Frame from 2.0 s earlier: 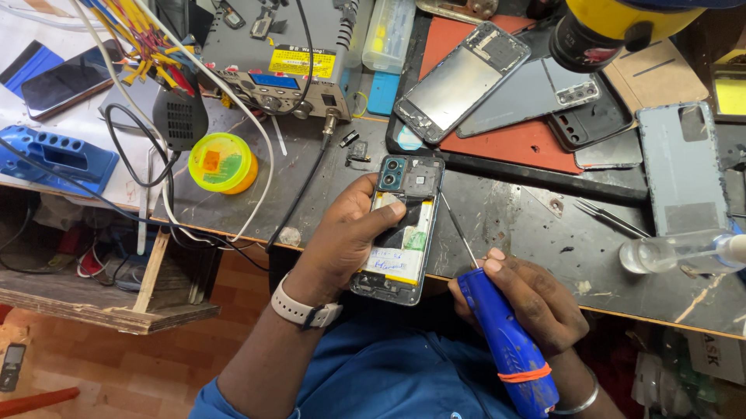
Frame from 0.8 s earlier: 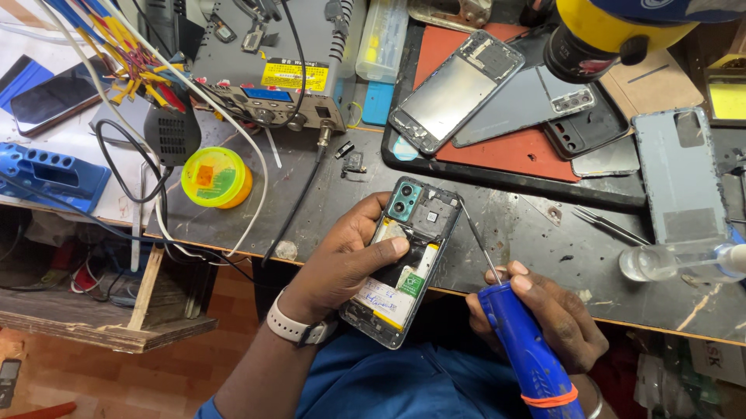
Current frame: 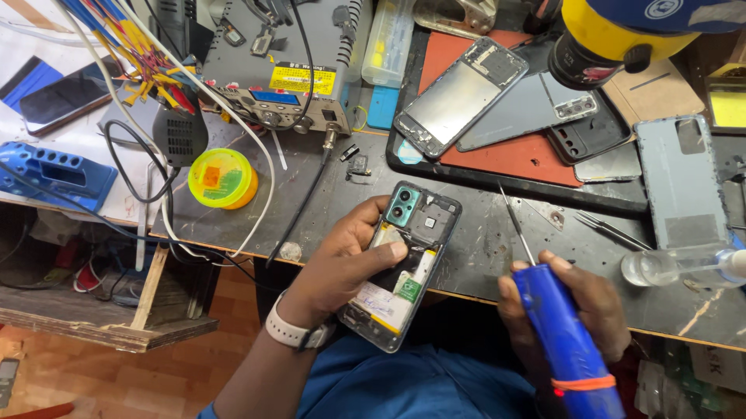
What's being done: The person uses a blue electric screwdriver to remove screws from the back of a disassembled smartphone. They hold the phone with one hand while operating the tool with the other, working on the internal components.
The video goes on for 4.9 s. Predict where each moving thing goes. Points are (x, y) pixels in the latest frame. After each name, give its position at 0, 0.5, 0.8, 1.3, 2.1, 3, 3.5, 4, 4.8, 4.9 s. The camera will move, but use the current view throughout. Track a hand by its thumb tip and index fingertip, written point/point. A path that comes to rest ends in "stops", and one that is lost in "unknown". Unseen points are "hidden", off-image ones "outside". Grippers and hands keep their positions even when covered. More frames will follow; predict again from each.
opened smartphone with teal camera module: (402, 265) (415, 276) (414, 277) (415, 279) (414, 284) (417, 296) (406, 257) (403, 245) (424, 226) (424, 227)
blue electric screwdriver with orange band: (563, 339) (581, 348) (582, 345) (578, 345) (582, 339) (609, 329) (607, 324) (624, 314) (514, 345) (507, 341)
left hand: (406, 247)/(418, 206) (418, 268)/(435, 216) (418, 270)/(437, 221) (418, 270)/(438, 219) (420, 281)/(446, 231) (423, 295)/(450, 241) (387, 285)/(379, 186) (373, 265)/(371, 182) (391, 230)/(380, 211) (392, 231)/(374, 207)
right hand: (505, 286)/(555, 267) (513, 310)/(554, 272) (511, 309)/(552, 269) (521, 314)/(547, 271) (510, 310)/(544, 266) (541, 304)/(577, 263) (545, 303)/(576, 267) (575, 308)/(576, 260) (446, 306)/(490, 265) (439, 303)/(481, 265)

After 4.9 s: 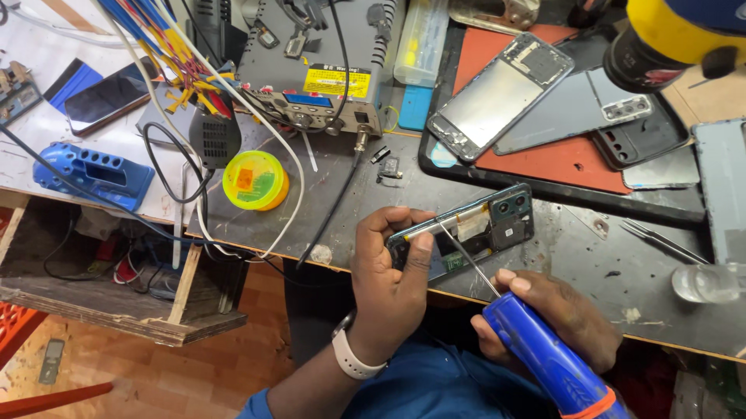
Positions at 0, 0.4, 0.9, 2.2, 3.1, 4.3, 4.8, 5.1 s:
opened smartphone with teal camera module: (460, 234) (459, 234) (459, 234) (460, 236) (468, 253) (459, 269) stops
blue electric screwdriver with orange band: (550, 357) (537, 362) (534, 362) (540, 365) (618, 288) (620, 304) stops
left hand: (427, 237)/(408, 212) (427, 238)/(403, 209) (425, 240)/(401, 210) (424, 244)/(398, 206) (426, 254)/(402, 211) (417, 227)/(412, 206) stops
right hand: (476, 313)/(523, 276) (465, 320)/(508, 281) (464, 316)/(502, 279) (459, 318)/(498, 276) (548, 284)/(546, 246) (554, 295)/(560, 251) stops

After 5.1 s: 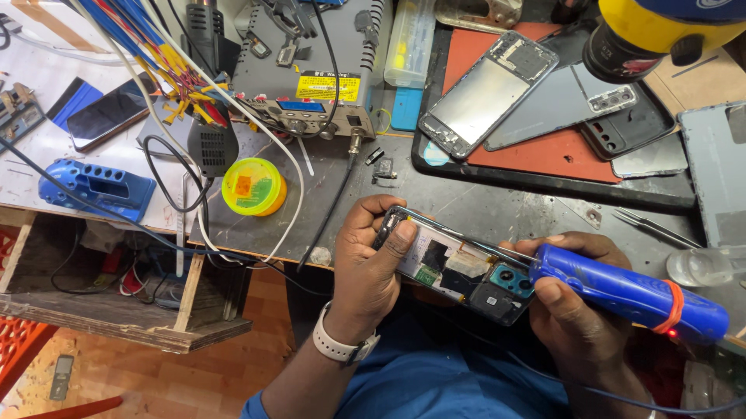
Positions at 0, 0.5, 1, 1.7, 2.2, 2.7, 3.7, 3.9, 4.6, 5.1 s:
opened smartphone with teal camera module: (455, 264) (453, 264) (453, 264) (454, 268) (452, 268) (454, 279) (453, 286) (452, 285) (454, 280) (449, 290)
blue electric screwdriver with orange band: (613, 290) (613, 287) (611, 284) (602, 277) (603, 281) (609, 276) (600, 284) (597, 288) (595, 293) (594, 282)
left hand: (408, 225)/(401, 205) (406, 226)/(401, 205) (405, 225)/(400, 204) (403, 225)/(400, 204) (403, 223)/(400, 203) (407, 227)/(403, 204) (395, 218)/(399, 204) (396, 219)/(399, 205) (398, 216)/(401, 203) (394, 221)/(398, 206)
right hand: (547, 285)/(555, 241) (548, 284)/(557, 241) (547, 281)/(555, 240) (537, 272)/(542, 236) (539, 277)/(545, 237) (560, 280)/(552, 236) (534, 282)/(540, 239) (530, 286)/(539, 242) (526, 289)/(538, 243) (524, 277)/(537, 233)

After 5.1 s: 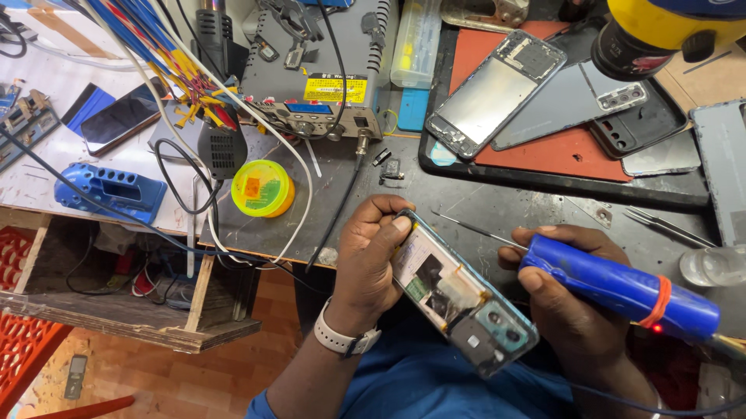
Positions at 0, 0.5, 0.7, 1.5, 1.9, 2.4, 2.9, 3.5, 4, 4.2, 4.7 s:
opened smartphone with teal camera module: (458, 291) (463, 280) (458, 287) (451, 293) (449, 294) (449, 295) (448, 296) (448, 297) (445, 299) (444, 301) (446, 307)
blue electric screwdriver with orange band: (605, 283) (615, 279) (604, 283) (613, 290) (617, 292) (598, 309) (575, 328) (560, 333) (552, 339) (568, 329) (609, 273)
left hand: (402, 222)/(407, 208) (423, 238)/(419, 206) (431, 235)/(431, 209) (430, 237)/(427, 217) (424, 235)/(426, 224) (424, 233)/(422, 222) (421, 230)/(414, 215) (421, 227)/(415, 217) (421, 230)/(418, 222) (423, 231)/(420, 223) (428, 238)/(421, 229)
right hand: (534, 277)/(546, 233) (553, 274)/(549, 233) (538, 277)/(542, 238) (545, 285)/(546, 244) (550, 287)/(548, 246) (523, 296)/(541, 252) (503, 311)/(527, 259) (492, 313)/(520, 261) (486, 311)/(519, 261) (498, 311)/(524, 256) (545, 276)/(543, 232)

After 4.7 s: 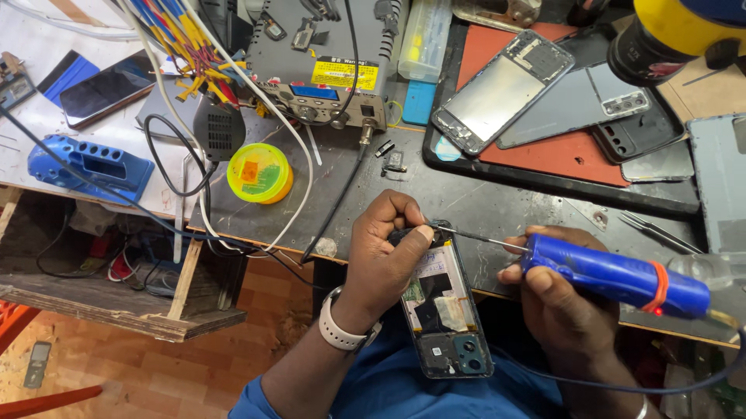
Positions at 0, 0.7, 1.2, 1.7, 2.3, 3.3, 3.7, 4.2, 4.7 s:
opened smartphone with teal camera module: (442, 301) (437, 305) (435, 307) (438, 305) (414, 291) (376, 287) (376, 287) (381, 282) (384, 282)
blue electric screwdriver with orange band: (601, 274) (598, 256) (601, 260) (617, 258) (618, 256) (605, 258) (600, 264) (596, 277) (585, 301)
left hand: (427, 232)/(420, 223) (424, 234)/(421, 227) (424, 235)/(419, 227) (428, 241)/(422, 202) (420, 217)/(420, 196) (407, 259)/(436, 197) (410, 255)/(441, 199) (407, 238)/(437, 192) (402, 231)/(430, 183)
right hand: (540, 275)/(539, 232) (553, 261)/(539, 225) (554, 267)/(540, 229) (572, 259)/(555, 230) (587, 261)/(560, 230) (551, 278)/(532, 251) (542, 280)/(529, 250) (529, 287)/(531, 246) (507, 293)/(525, 249)

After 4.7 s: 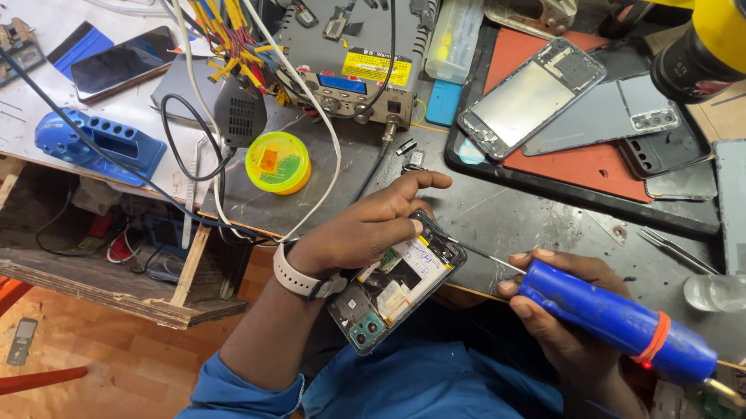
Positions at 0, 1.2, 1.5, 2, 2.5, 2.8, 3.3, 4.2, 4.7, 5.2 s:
opened smartphone with teal camera module: (396, 283) (403, 283) (399, 283) (422, 276) (431, 278) (431, 283) (430, 288) (430, 275) (430, 262) (435, 261)
blue electric screwdriver with orange band: (601, 315) (598, 313) (615, 308) (641, 304) (627, 314) (628, 303) (629, 298) (624, 294) (624, 305) (594, 336)
left hand: (419, 232)/(449, 186) (421, 229)/(446, 180) (418, 231)/(443, 178) (413, 210)/(422, 190) (433, 227)/(431, 205) (436, 235)/(435, 213) (436, 237)/(438, 220) (431, 211)/(441, 203) (419, 204)/(426, 195) (415, 203)/(421, 191)
right hand: (521, 302)/(543, 259) (522, 294)/(548, 253) (540, 291)/(558, 251) (581, 285)/(581, 252) (563, 299)/(572, 256) (560, 292)/(567, 253) (560, 288)/(566, 252) (557, 290)/(561, 246) (556, 303)/(560, 258) (512, 312)/(551, 268)

